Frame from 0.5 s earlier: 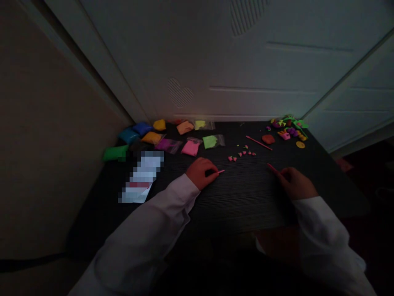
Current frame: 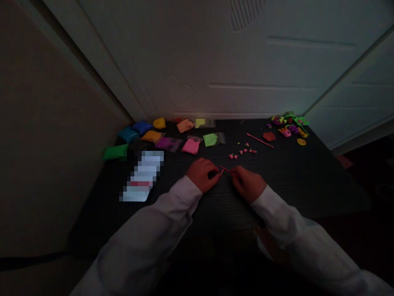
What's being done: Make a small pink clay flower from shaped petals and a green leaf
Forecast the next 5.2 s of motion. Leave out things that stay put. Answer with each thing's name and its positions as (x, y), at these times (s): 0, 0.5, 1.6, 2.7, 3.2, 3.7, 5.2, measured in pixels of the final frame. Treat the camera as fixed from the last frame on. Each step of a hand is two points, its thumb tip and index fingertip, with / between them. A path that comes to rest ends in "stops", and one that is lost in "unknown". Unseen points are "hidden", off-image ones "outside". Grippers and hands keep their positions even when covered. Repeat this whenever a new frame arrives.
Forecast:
left hand: (220, 176)/(218, 173) (215, 170)/(221, 165) (221, 175)/(224, 172) (221, 176)/(224, 171) (221, 175)/(224, 172) (219, 172)/(218, 172) (212, 168)/(213, 169)

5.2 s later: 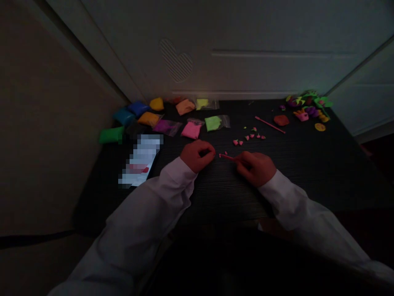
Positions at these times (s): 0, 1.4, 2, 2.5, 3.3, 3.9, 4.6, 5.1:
pink plastic clay knife: (233, 158) (288, 131) (244, 159) (230, 172) (230, 175) (232, 171) (257, 154) hidden
thin pink clay strip: (220, 156) (220, 167) (220, 171) stops
small pink clay petal piece: hidden (220, 156) (220, 156) (220, 156) (220, 156) (220, 156) (220, 154) (210, 135)
left hand: (213, 154)/(215, 156) (221, 170)/(220, 168) (216, 161)/(216, 163) (216, 159)/(216, 160) (217, 158)/(217, 160) (215, 157)/(217, 158) (221, 157)/(221, 154) (212, 142)/(211, 137)
right hand: (238, 165)/(236, 161) (287, 134)/(291, 130) (250, 166)/(248, 162) (236, 180)/(233, 177) (233, 181)/(232, 180) (238, 179)/(235, 175) (262, 160)/(261, 152) (236, 130)/(232, 123)

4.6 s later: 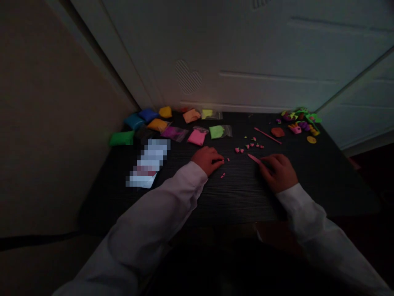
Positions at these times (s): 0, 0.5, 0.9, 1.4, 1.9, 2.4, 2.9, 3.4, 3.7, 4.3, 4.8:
small pink clay petal piece: (223, 160) (215, 143) hidden hidden hidden (222, 152) (228, 147) (215, 147) (206, 147) (209, 152) hidden
left hand: (224, 163)/(224, 160) (217, 149)/(216, 144) (213, 141)/(210, 148) (216, 148)/(214, 142) (216, 141)/(213, 149) (220, 145)/(221, 150) (211, 134)/(221, 148) (197, 130)/(223, 130) (192, 127)/(217, 124) (192, 129)/(218, 124) (192, 131)/(219, 124)
right hand: (261, 167)/(261, 160) (240, 139)/(237, 133) (243, 143)/(239, 136) (241, 145)/(238, 137) (232, 151)/(229, 142) (226, 156)/(223, 150) (232, 153)/(228, 149) (217, 161)/(211, 155) (216, 165)/(211, 148) (216, 167)/(211, 150) (216, 166)/(209, 152)

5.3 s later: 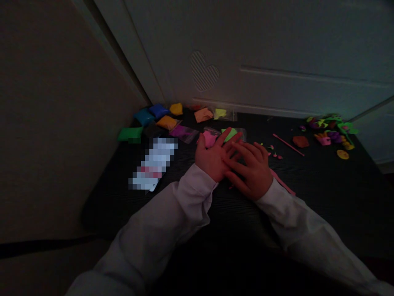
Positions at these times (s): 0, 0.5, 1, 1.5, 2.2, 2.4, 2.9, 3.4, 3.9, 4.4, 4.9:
left hand: (203, 132)/(232, 128) (204, 133)/(233, 129) (205, 133)/(233, 129) (212, 132)/(240, 134) (236, 160)/(240, 162) stops
right hand: (225, 177)/(221, 160) (225, 178)/(220, 160) (226, 175)/(223, 161) (232, 167)/(231, 163) (248, 185)/(242, 180) (248, 185)/(242, 178) (251, 193)/(242, 183) (251, 189)/(244, 179) (253, 190)/(245, 182) (250, 191)/(243, 182) (249, 193)/(242, 182)

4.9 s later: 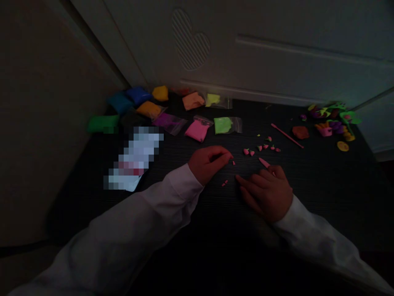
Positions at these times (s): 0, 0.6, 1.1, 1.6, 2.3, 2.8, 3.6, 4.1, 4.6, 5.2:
left hand: (230, 156)/(232, 159) (231, 156)/(233, 159) (231, 156)/(233, 160) (228, 168)/(236, 168) (230, 178)/(234, 175) (231, 180)/(238, 177) (231, 183)/(237, 178) (232, 183)/(238, 179) (232, 182)/(239, 178) (233, 182)/(240, 175)

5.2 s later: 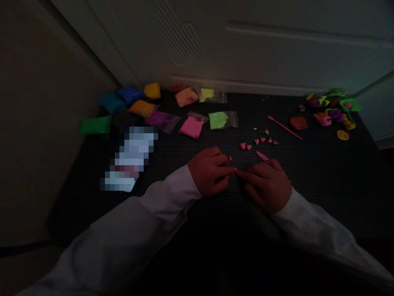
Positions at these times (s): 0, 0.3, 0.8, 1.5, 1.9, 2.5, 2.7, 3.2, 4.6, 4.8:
left hand: (229, 177)/(237, 170) (230, 178)/(237, 171) (227, 170)/(231, 167) (226, 166)/(230, 165) (225, 165)/(230, 165) (222, 159)/(227, 159) (222, 157)/(226, 156) (222, 157)/(226, 156) (230, 162)/(232, 153) (233, 160)/(232, 158)
right hand: (246, 184)/(235, 171) (248, 182)/(237, 170) (244, 185)/(233, 171) (242, 185)/(234, 168) (242, 183)/(236, 164) (242, 185)/(234, 169) (241, 186)/(233, 170) (239, 188)/(233, 167) (247, 172)/(240, 159) (258, 162)/(251, 149)

